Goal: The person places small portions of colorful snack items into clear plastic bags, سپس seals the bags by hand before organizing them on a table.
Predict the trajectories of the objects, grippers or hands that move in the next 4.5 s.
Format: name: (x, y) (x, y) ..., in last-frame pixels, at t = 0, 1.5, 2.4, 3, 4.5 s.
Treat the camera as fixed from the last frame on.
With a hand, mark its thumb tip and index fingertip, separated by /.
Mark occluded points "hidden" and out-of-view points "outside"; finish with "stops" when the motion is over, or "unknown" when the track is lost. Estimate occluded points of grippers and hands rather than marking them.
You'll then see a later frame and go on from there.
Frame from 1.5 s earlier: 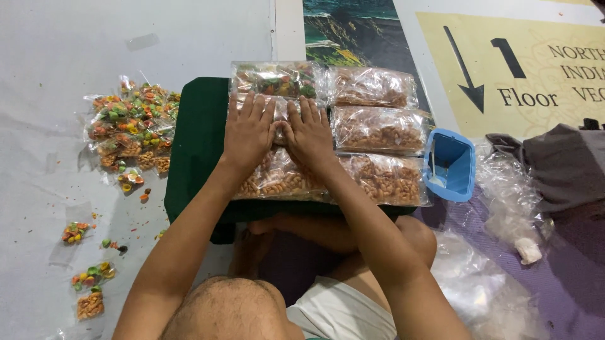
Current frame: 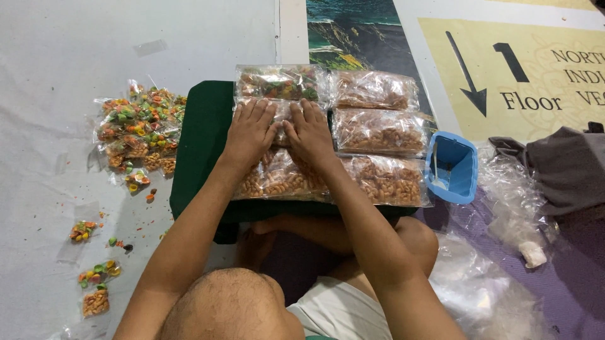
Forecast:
left hand: (279, 124)/(275, 106) (278, 125)/(276, 108) (277, 124)/(276, 108) (279, 126)/(277, 106) (207, 209)/(188, 224)
right hand: (283, 124)/(291, 105) (283, 125)/(291, 104) (280, 125)/(290, 106) (282, 125)/(290, 106) (318, 246)/(317, 250)

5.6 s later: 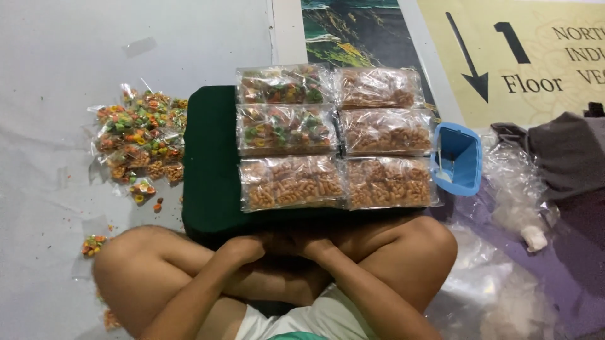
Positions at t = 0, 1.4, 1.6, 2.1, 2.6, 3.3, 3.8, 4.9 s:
large clear plastic bag: hidden (483, 303) (483, 303) (489, 313) (575, 267) (334, 248) (344, 268) (339, 273)
left hand: (271, 248)/(266, 252) (283, 240)/(290, 235) (284, 243)/(288, 233) (277, 239)/(280, 235) (287, 237)/(294, 234) (281, 255)/(282, 258) (278, 248)/(284, 247) (264, 255)/(251, 252)
right hand: (282, 237)/(288, 229) (483, 293)/(492, 284) (444, 294)/(468, 290) (473, 294)/(476, 288) (545, 286)/(536, 264) (364, 276)/(342, 247) (445, 264)/(413, 252) (430, 275)/(420, 274)

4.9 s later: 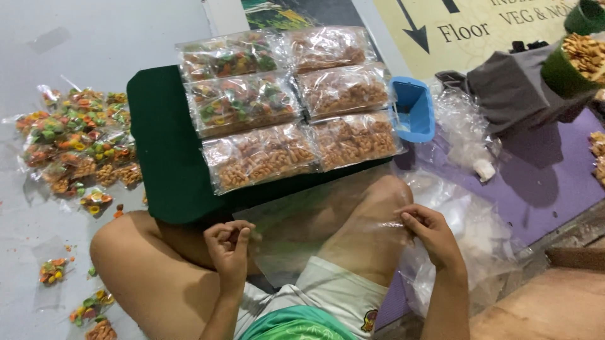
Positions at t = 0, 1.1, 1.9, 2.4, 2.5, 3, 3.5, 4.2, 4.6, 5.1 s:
large clear plastic bag: (321, 231) (284, 131) (273, 108) stops
small packet of green, orange and yellow snacks: hidden hidden hidden (95, 110) (105, 114) (73, 105) (92, 118) (271, 167) (294, 187) (307, 191)
left hand: (245, 231)/(231, 230) (184, 106)/(181, 89) (120, 114)/(127, 117) (25, 151)/(37, 147) (23, 148)/(34, 145) (33, 141)/(42, 140) (78, 108)/(84, 80) (269, 150)/(268, 147) (287, 171)/(295, 166) (301, 187)/(304, 178)
right hand: (402, 214)/(394, 216) (360, 115)/(356, 110) (229, 34)/(232, 38) (96, 119)/(93, 117) (105, 116)/(104, 113) (67, 89)/(81, 92) (96, 75)/(89, 88) (290, 173)/(294, 148) (309, 179)/(313, 182) (317, 192)/(315, 192)

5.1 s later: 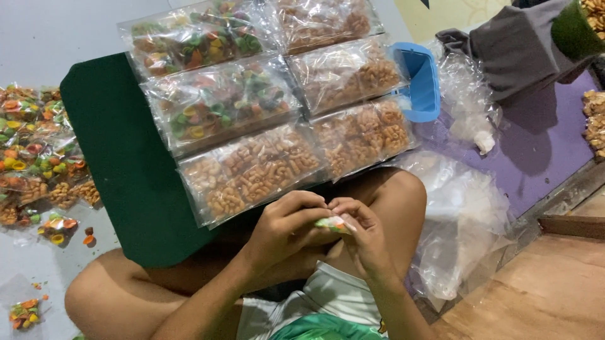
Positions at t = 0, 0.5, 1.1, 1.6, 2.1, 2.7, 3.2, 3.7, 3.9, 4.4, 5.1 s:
large clear plastic bag: (269, 118) (269, 118) (269, 118) (269, 118) (282, 120) (303, 143) (315, 169) (302, 167) (315, 171) (329, 187) (322, 178)
small packet of green, orange and yellow snacks: (333, 224) (314, 168) (385, 122) (394, 110) (382, 116) (327, 162) (313, 151) (307, 144) (295, 151) (293, 163) (252, 166)
left hand: (328, 226)/(332, 215) (315, 165)/(307, 153) (383, 118)/(363, 112) (368, 139)/(358, 136) (369, 128)/(360, 137) (404, 196)/(393, 178) (430, 229)/(429, 228) (303, 165)/(262, 132) (318, 165)/(283, 144) (294, 176)/(270, 138) (268, 184)/(271, 169)
right hand: (339, 215)/(335, 213) (319, 179)/(320, 153) (392, 121)/(391, 103) (407, 105)/(409, 93) (398, 110)/(396, 103) (350, 157)/(341, 147) (342, 151)/(336, 139) (341, 149)/(338, 128) (326, 151)/(326, 129) (333, 166)/(335, 157) (324, 184)/(305, 165)

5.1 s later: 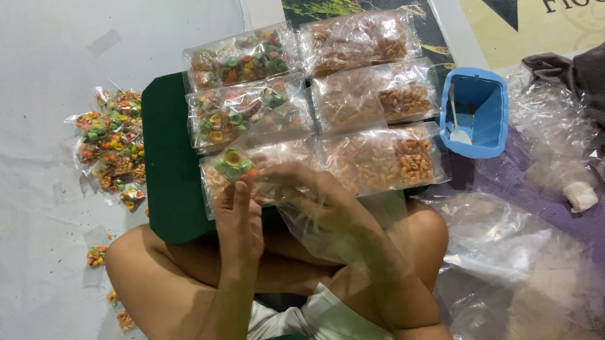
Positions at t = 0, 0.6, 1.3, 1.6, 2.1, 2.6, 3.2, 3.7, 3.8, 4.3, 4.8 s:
large clear plastic bag: (317, 194) (290, 192) (281, 154) (297, 145) (315, 140) (339, 151) (345, 153) (344, 154) (343, 155) (335, 149) (296, 143)
small packet of green, orange and yellow snacks: (234, 167) (193, 178) (195, 190) (217, 190) stops
small packet of green and yellow snacks: hidden hidden hidden hidden hidden (89, 143) (89, 143) (94, 146) (96, 146) (74, 142) (151, 120)
left hand: (237, 185)/(248, 172) (208, 189)/(183, 154) (215, 191)/(180, 170) (225, 198)/(215, 178) (170, 201)/(170, 183) (71, 157)/(67, 151) (107, 136)/(98, 131) (95, 139)/(87, 135) (100, 142)/(92, 136) (74, 142)/(61, 133) (142, 131)/(94, 106)
right hand: (284, 193)/(260, 171) (289, 210)/(262, 195) (357, 143)/(361, 105) (369, 121)/(363, 108) (417, 107)/(410, 97) (433, 110)/(427, 98) (432, 111)/(424, 103) (425, 110)/(415, 101) (424, 110)/(414, 99) (416, 111)/(409, 99) (265, 138)/(250, 120)

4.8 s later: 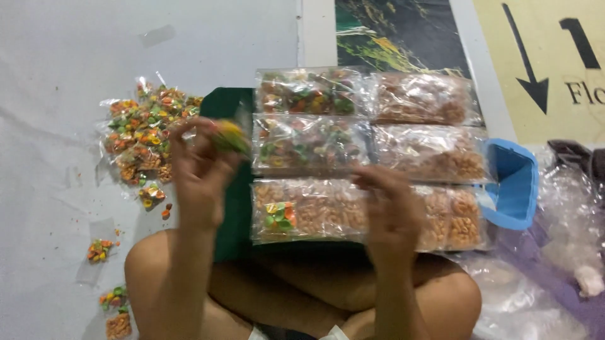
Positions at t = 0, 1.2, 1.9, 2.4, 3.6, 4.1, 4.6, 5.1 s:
large clear plastic bag: (364, 179) (364, 179) (364, 179) (364, 179) (359, 194) (368, 201) (361, 207) (375, 227)
small packet of green and yellow snacks: (230, 137) (342, 185) (374, 219) (450, 195) (468, 194) (420, 204) (403, 230) (356, 216)
left hand: (236, 152)/(203, 122) (358, 204)/(335, 184) (401, 221)/(398, 213) (477, 201)/(449, 182) (433, 223)/(423, 218) (448, 233)/(444, 233) (440, 255)/(435, 248) (456, 300)/(453, 304)
right hand: (367, 189)/(359, 170) (367, 216)/(370, 198) (396, 227)/(393, 219) (472, 203)/(479, 187) (495, 197)/(501, 193) (439, 210)/(439, 200) (421, 228)/(418, 228) (417, 263)/(379, 216)

